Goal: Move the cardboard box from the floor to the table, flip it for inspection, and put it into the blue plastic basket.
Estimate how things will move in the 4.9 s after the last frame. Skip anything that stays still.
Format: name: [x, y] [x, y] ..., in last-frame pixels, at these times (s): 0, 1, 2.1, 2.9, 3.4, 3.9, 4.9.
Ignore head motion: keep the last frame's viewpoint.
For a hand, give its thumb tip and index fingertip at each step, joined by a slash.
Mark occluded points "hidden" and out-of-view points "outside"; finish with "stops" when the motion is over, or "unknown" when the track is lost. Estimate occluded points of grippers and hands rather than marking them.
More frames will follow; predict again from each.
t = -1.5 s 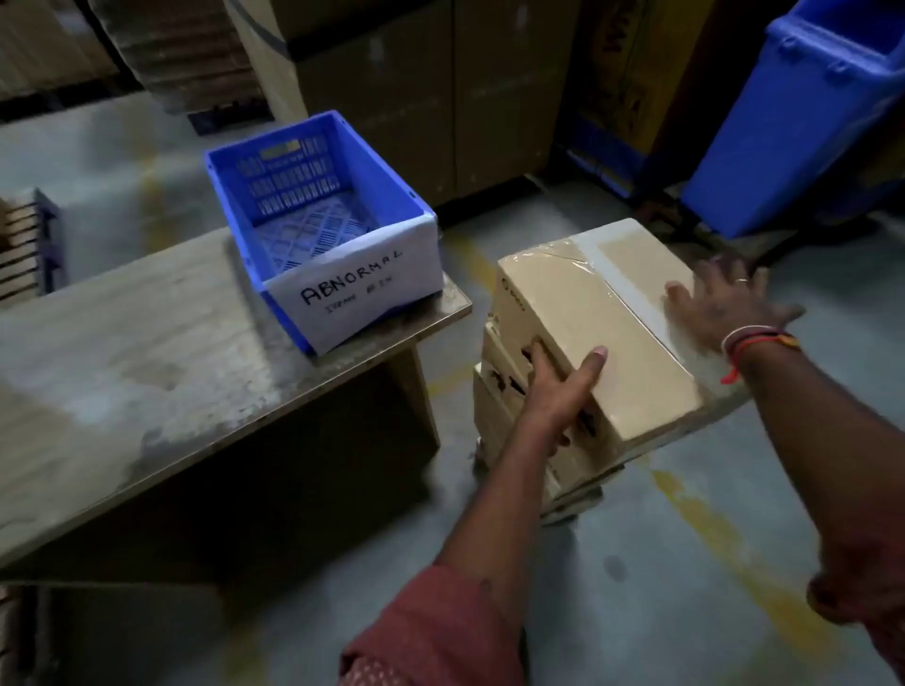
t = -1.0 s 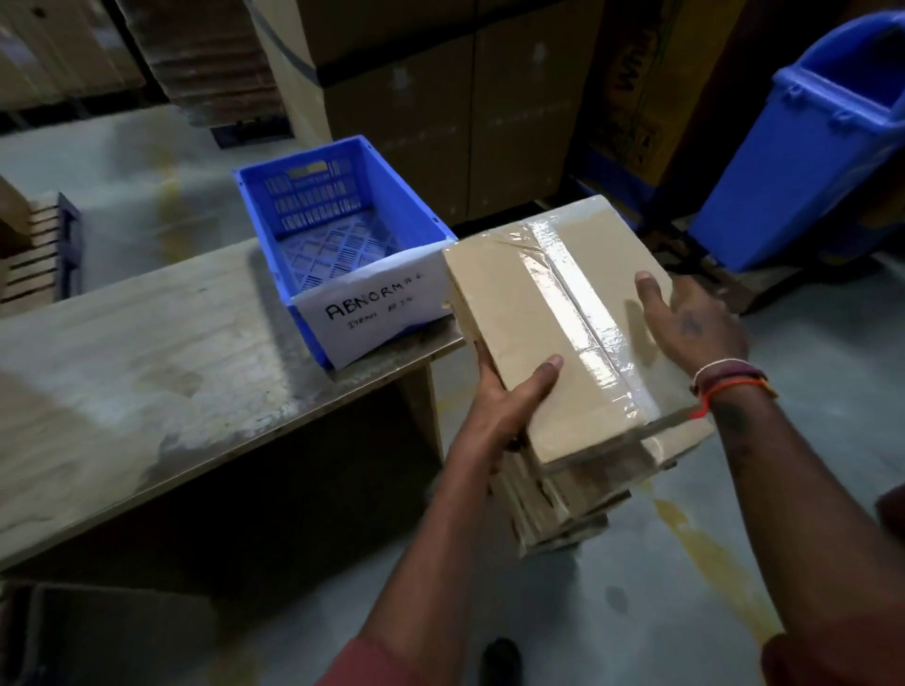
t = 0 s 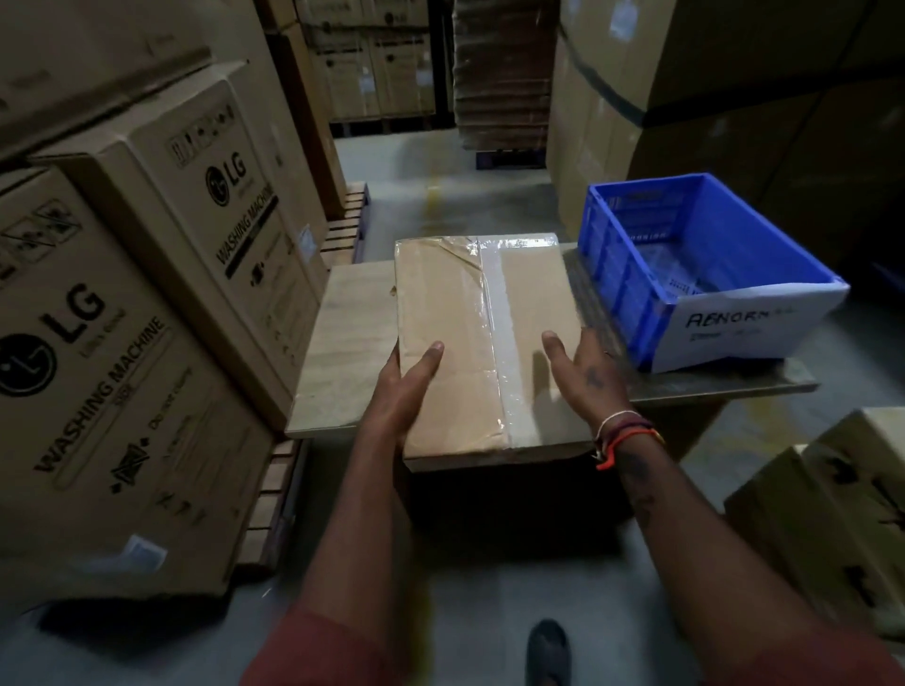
punctured cardboard box: [491, 347] [474, 289] [471, 287] [469, 277] [464, 235] [457, 262] [460, 278]
left hand: [440, 343]/[430, 337] [442, 288]/[421, 297] [472, 272]/[467, 260] [491, 296]/[467, 280] unknown
right hand: [548, 330]/[571, 335] [516, 288]/[532, 274] [477, 266]/[478, 256] [516, 252]/[508, 265] [421, 268]/[428, 256] [450, 252]/[459, 236] [467, 242]/[474, 218]

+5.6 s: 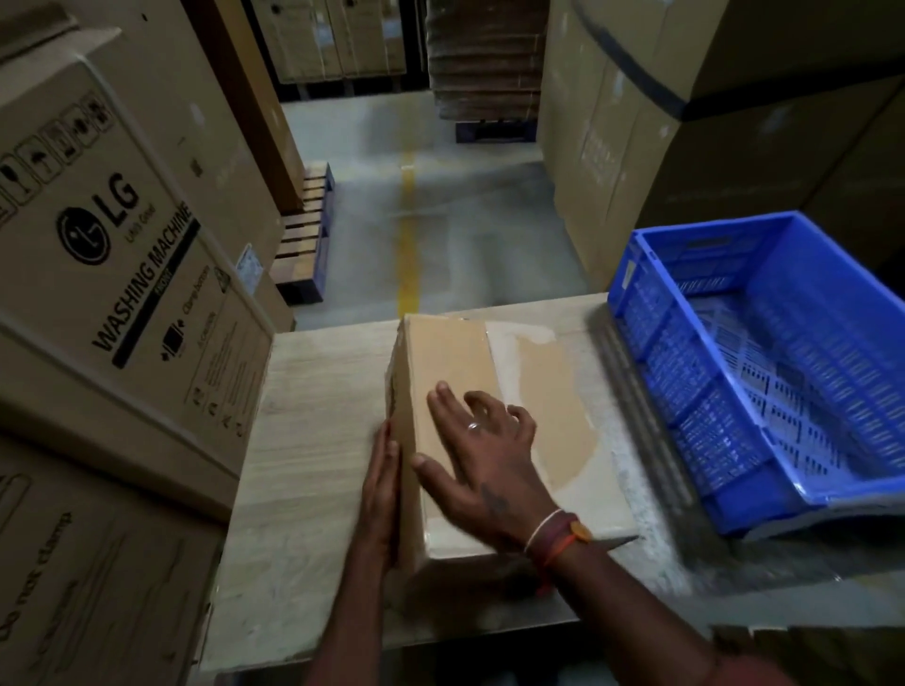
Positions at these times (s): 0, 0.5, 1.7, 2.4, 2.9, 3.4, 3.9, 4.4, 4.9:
punctured cardboard box: [463, 458] [463, 470] [454, 471] [485, 438] [491, 435] [536, 382] outside [844, 205] [824, 233]

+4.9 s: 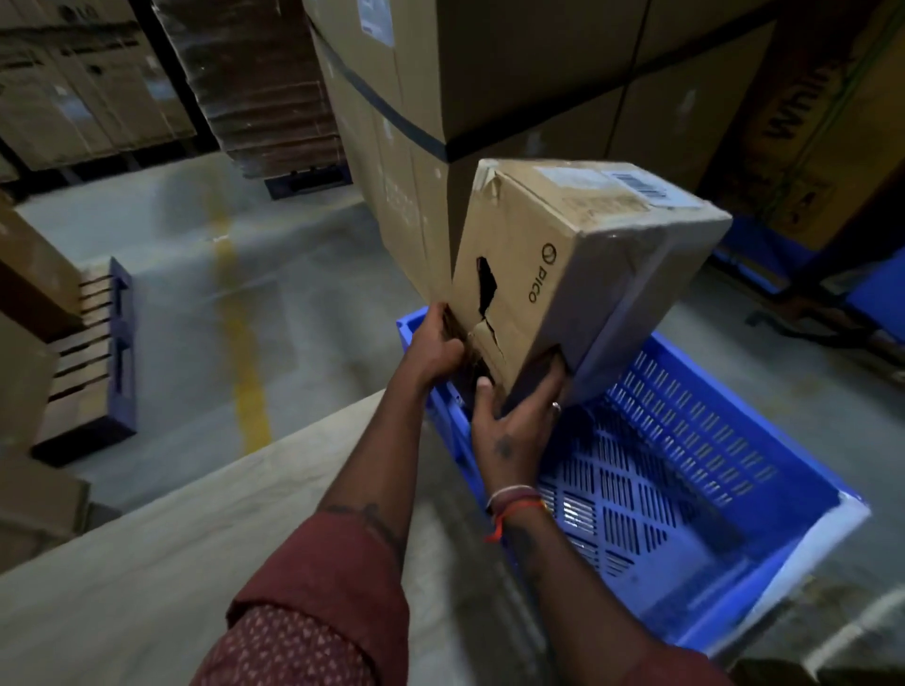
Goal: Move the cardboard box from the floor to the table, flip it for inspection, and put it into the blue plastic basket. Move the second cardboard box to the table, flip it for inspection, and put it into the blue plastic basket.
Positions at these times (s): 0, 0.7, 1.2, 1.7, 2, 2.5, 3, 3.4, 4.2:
punctured cardboard box: [573, 290] [529, 312] [528, 327] stops
left hand: [451, 353]/[460, 316] [472, 352]/[479, 336] [423, 536]/[415, 476] outside outside outside outside outside outside
right hand: [483, 379]/[554, 352] [481, 413]/[502, 387] [495, 554]/[488, 510] outside outside outside outside outside outside

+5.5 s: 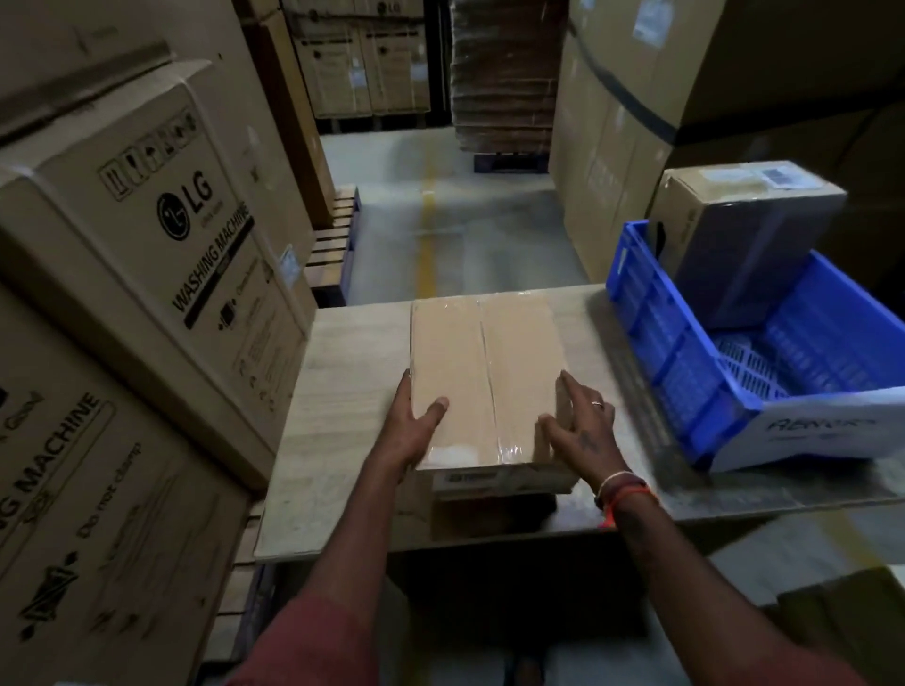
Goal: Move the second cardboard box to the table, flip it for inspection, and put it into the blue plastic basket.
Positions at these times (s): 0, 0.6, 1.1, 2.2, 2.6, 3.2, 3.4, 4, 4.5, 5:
cracked cardboard box: [492, 389] [485, 375] [493, 380] [496, 382] [505, 343] [491, 369] [493, 369] [496, 371] [441, 379] [490, 380]
left hand: [445, 401]/[425, 369] [445, 390]/[412, 363] [453, 396]/[434, 359] [496, 380]/[481, 353] [496, 363]/[465, 347] [436, 343]/[434, 339] [471, 362]/[439, 335] [492, 333]/[480, 305] [406, 344]/[386, 324] [420, 361]/[414, 357]
right hand: [545, 420]/[565, 376] [514, 389]/[523, 349] [510, 400]/[523, 368] [556, 344]/[570, 322] [550, 325]/[531, 314] [490, 381]/[490, 348] [493, 382]/[492, 349] [505, 341]/[507, 325] [501, 391]/[504, 371] [500, 391]/[516, 356]

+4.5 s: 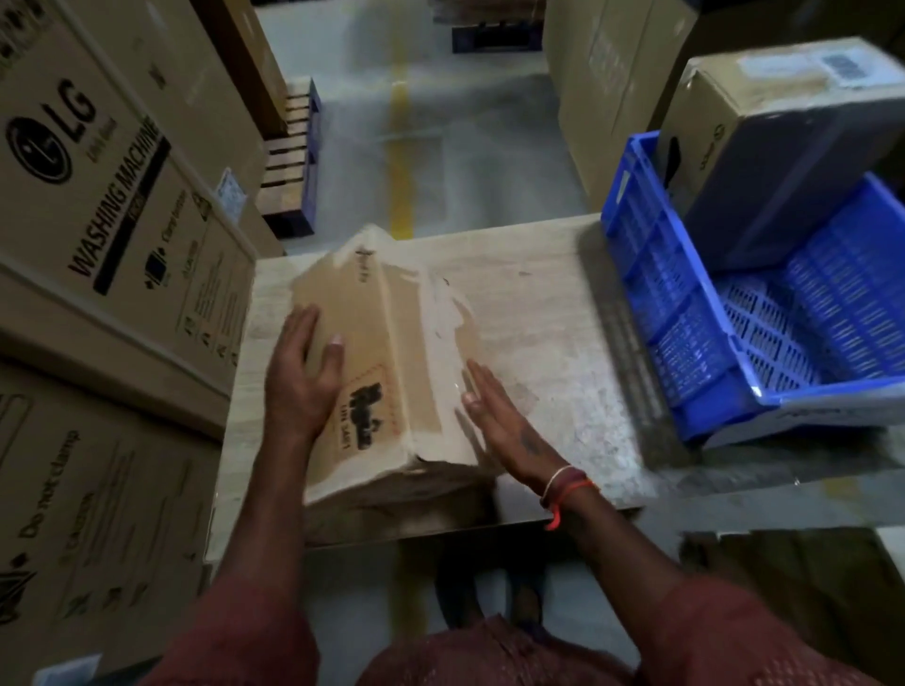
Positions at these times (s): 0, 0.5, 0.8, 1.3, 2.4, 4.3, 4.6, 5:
cracked cardboard box: [389, 375] [451, 366] [477, 357] [477, 354] [477, 357] [524, 350] stops
left hand: [338, 337]/[314, 307] [363, 350]/[361, 336] [398, 338]/[402, 336] [464, 327]/[456, 295] [480, 334]/[471, 294] [511, 385]/[481, 357] [513, 405]/[490, 368] [471, 346]/[444, 316]
right hand: [460, 394]/[467, 358] [458, 393]/[481, 341] [474, 392]/[495, 348] [472, 331]/[482, 297] [504, 332]/[513, 296] [555, 355]/[548, 314] [567, 353]/[574, 316] [551, 323]/[559, 306]

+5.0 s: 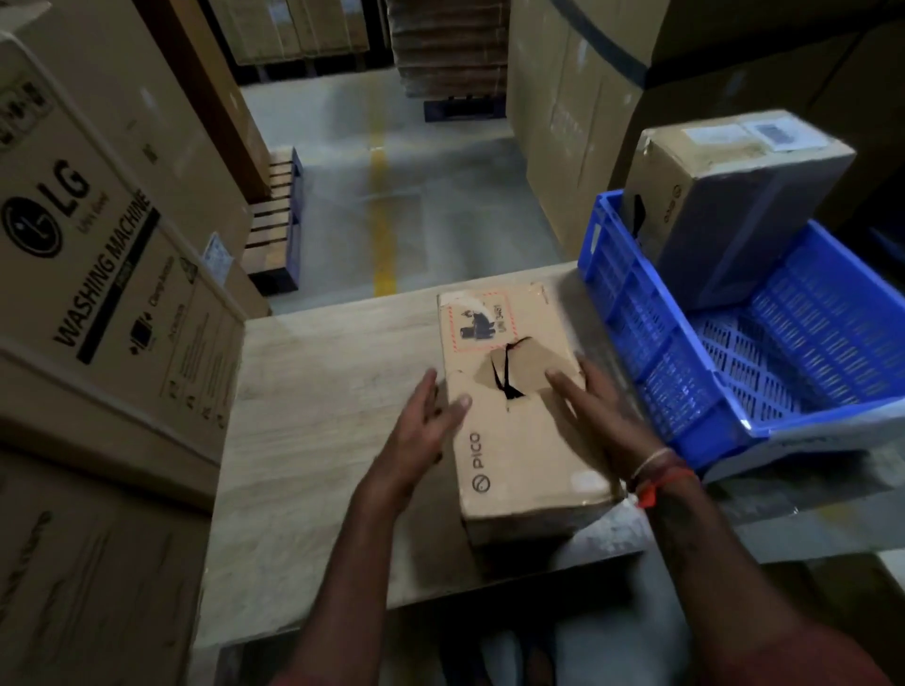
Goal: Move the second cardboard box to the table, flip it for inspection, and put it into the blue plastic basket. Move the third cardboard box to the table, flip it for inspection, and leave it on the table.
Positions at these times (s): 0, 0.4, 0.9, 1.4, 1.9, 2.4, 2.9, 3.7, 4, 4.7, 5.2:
cracked cardboard box: [520, 403] [509, 362] [646, 251] outside outside outside outside [788, 277] [801, 290] [850, 307] [846, 327]
left hand: [472, 398]/[442, 368] [471, 351]/[453, 319] [652, 183]/[661, 128] outside outside [861, 202]/[856, 152] outside/[888, 219] [774, 387]/[749, 358] [755, 390]/[743, 363] [570, 393]/[567, 341] [601, 584]/[584, 504]
right hand: [547, 370]/[552, 353] [577, 342]/[562, 324] [784, 275]/[733, 258] outside outside outside outside outside/[875, 320] outside/[873, 322] [821, 350]/[849, 305] [655, 585]/[642, 531]

